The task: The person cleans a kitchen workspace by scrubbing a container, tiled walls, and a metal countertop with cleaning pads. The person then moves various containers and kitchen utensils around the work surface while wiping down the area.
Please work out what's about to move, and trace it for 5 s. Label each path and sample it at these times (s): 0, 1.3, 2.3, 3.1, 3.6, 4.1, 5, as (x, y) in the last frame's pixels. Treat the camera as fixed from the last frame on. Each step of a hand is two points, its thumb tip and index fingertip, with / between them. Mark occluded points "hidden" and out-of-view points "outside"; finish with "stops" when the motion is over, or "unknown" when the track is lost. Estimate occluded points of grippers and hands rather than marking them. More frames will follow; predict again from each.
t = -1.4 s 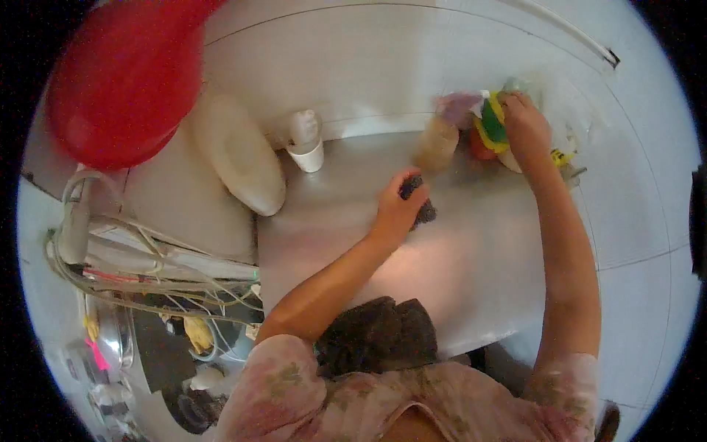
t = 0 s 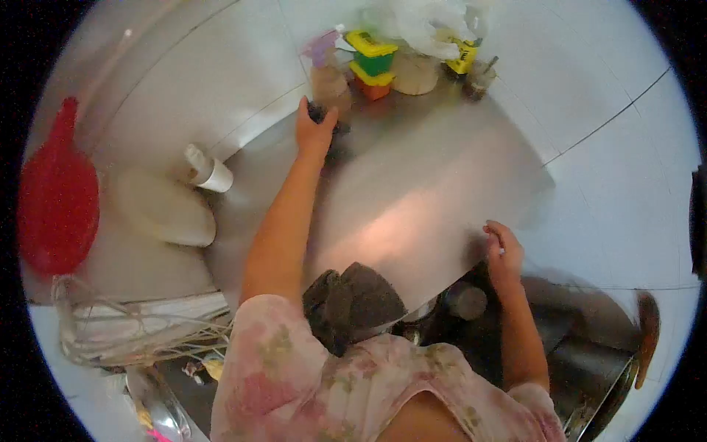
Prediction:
steel wool scrubber: (321, 117) (263, 240) (246, 246) (258, 241) (258, 242) (255, 243) (299, 94)
dark gray cleaning cloth: (351, 306) (387, 269) (449, 216) stops
white paper cup with contents: (215, 176) (215, 176) (205, 174) (453, 87) (462, 75) stops
left hand: (331, 111)/(303, 98) (272, 259)/(264, 237) (277, 258)/(263, 235) (276, 262)/(266, 237) (275, 261)/(265, 237) (260, 250)/(254, 232) unknown
right hand: (494, 237)/(491, 226) (386, 273)/(395, 231) (204, 195)/(217, 155) (444, 90)/(467, 78) (456, 125)/(466, 102) (320, 249)/(319, 210) (273, 104)/(300, 85)

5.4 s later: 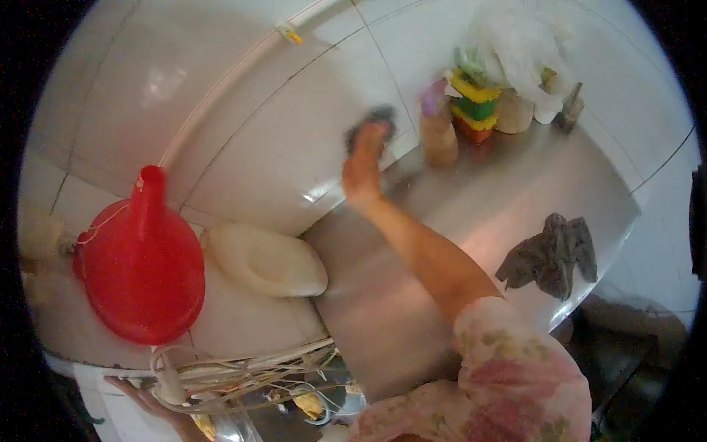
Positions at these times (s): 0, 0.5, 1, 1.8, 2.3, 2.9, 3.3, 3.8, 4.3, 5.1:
steel wool scrubber: (371, 130) (343, 84) (276, 199) (348, 178) (412, 124) (380, 121) (340, 164) (365, 124) (367, 184) (614, 197)
dark gray cleaning cloth: (549, 256) (549, 256) (549, 256) (549, 256) (549, 256) (549, 256) (549, 256) (549, 256) (549, 256) (424, 238)
right hand: (354, 164)/(366, 128) (320, 128)/(322, 90) (286, 210)/(262, 198) (332, 199)/(340, 174) (372, 146)/(398, 122) (349, 157)/(361, 125) (323, 197)/(322, 173) (340, 158)/(342, 130) (368, 196)/(369, 174) (422, 238)/(421, 209)

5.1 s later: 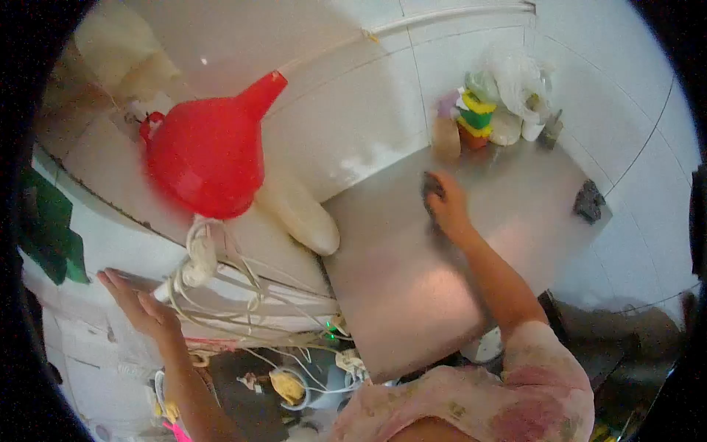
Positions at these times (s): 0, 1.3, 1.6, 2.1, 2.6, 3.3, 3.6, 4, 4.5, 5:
steel wool scrubber: (589, 201) (589, 201) (589, 201) (589, 201) (589, 201) (589, 201) (589, 201) (585, 223) (576, 254) (543, 284)
dark gray cleaning cloth: (433, 196) (365, 171) (414, 171) (443, 283) (425, 315) (498, 281) (502, 291) (455, 266) (421, 295) (422, 295)
left hand: (137, 294)/(109, 269) (145, 292)/(109, 278) (136, 298)/(110, 275) (144, 291)/(117, 269) (142, 283)/(127, 263) (451, 343)/(450, 311) (496, 309)/(495, 276) (444, 277)/(439, 258) (405, 308)/(402, 286) (405, 307)/(403, 284)
right hand: (430, 200)/(432, 176) (359, 173)/(361, 173) (400, 164)/(407, 149) (441, 293)/(431, 277) (407, 326)/(409, 313) (507, 274)/(513, 258) (573, 201)/(582, 191) (587, 212)/(595, 201) (565, 262)/(579, 255) (531, 294)/(551, 284)

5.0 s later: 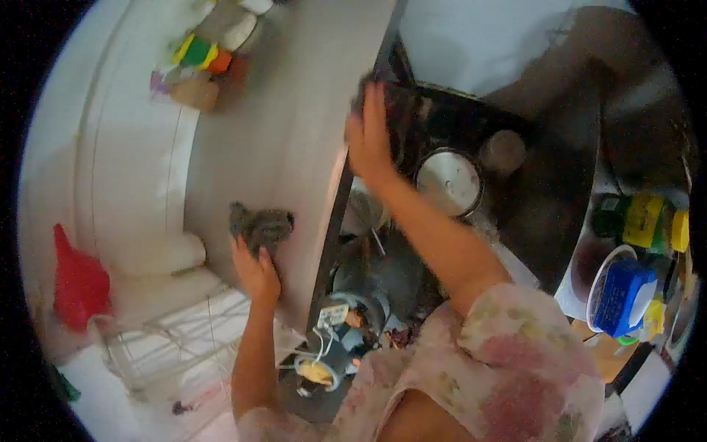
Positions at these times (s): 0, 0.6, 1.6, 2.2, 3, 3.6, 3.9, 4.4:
steel wool scrubber: (367, 95) (319, 258) (338, 225) outside (436, 259) (436, 207) (433, 151) (469, 128)
dark gray cleaning cloth: (261, 227) (261, 225) (261, 226) (260, 226) (317, 310) (340, 180) (376, 38) outside
left hand: (261, 249)/(239, 234) (259, 246)/(238, 233) (261, 249)/(238, 234) (261, 250)/(240, 231) (324, 324)/(312, 316) (350, 200)/(340, 149) (388, 50)/(385, 8) outside
right hand: (349, 121)/(368, 87) (305, 292)/(316, 260) (316, 247)/(337, 212) outside (447, 270)/(447, 246) (448, 217)/(445, 194) (445, 158)/(444, 141) (478, 131)/(480, 115)

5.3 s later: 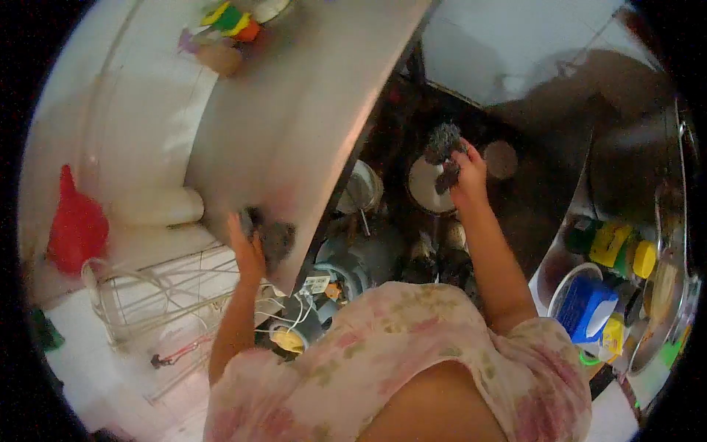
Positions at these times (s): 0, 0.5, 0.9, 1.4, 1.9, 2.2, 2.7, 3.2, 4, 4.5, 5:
steel wool scrubber: (444, 152) (445, 177) (450, 136) (451, 169) (450, 189) (441, 204) (375, 203) (267, 206) (290, 202) stops
dark gray cleaning cloth: (267, 236) (322, 184) (356, 105) (213, 154) (256, 97) (289, 108) (285, 205) (273, 213) (273, 213) (278, 223) (278, 241)
left hand: (255, 231)/(236, 210) (338, 195)/(314, 158) (372, 103)/(343, 77) (199, 151)/(184, 150) (263, 76)/(250, 69) (312, 104)/(299, 83) (300, 217)/(290, 193) (245, 321)/(233, 314) (319, 297)/(310, 289) (295, 186)/(289, 166) (273, 245)/(257, 219)
right hand: (454, 152)/(455, 138) (455, 172)/(456, 157) (465, 134)/(463, 116) (463, 167)/(463, 147) (467, 196)/(469, 179) (456, 202)/(457, 182) (392, 204)/(388, 177) (291, 213)/(274, 184) (497, 285)/(495, 268) (505, 310)/(504, 296) (344, 252)/(320, 238)

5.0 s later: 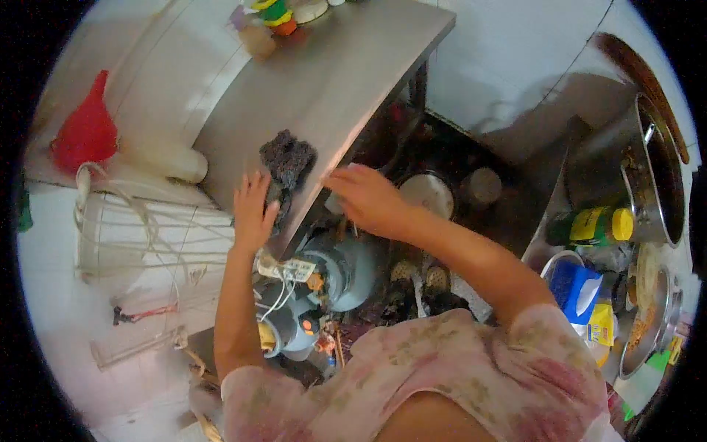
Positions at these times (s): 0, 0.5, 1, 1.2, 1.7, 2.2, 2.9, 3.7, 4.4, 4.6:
steel wool scrubber: (288, 158) (389, 144) (516, 342) (553, 375) (574, 341) (572, 342) (575, 351) (579, 363) (571, 370) (565, 372)
dark gray cleaning cloth: (276, 208) (288, 197) (356, 102) (294, 120) (275, 127) stops
green bottle with yellow cap: (589, 227) (589, 227) (589, 227) (589, 227) (598, 229) (583, 207) outside stops
left hand: (275, 200)/(266, 174) (311, 207)/(321, 186) (368, 105)/(380, 88) (313, 116)/(307, 91) (574, 258)/(583, 210) (572, 231)/(566, 189) outside outside (557, 263)/(556, 260) (546, 250)/(549, 242)
right hand: (348, 204)/(329, 185) (382, 174)/(386, 151) (506, 354)/(518, 339) (544, 380)/(551, 376) (568, 341)/(583, 337) (565, 344)/(579, 338) (577, 329)/(586, 332) (570, 372)/(579, 370) (563, 379)/(570, 375) (558, 382)/(563, 379)

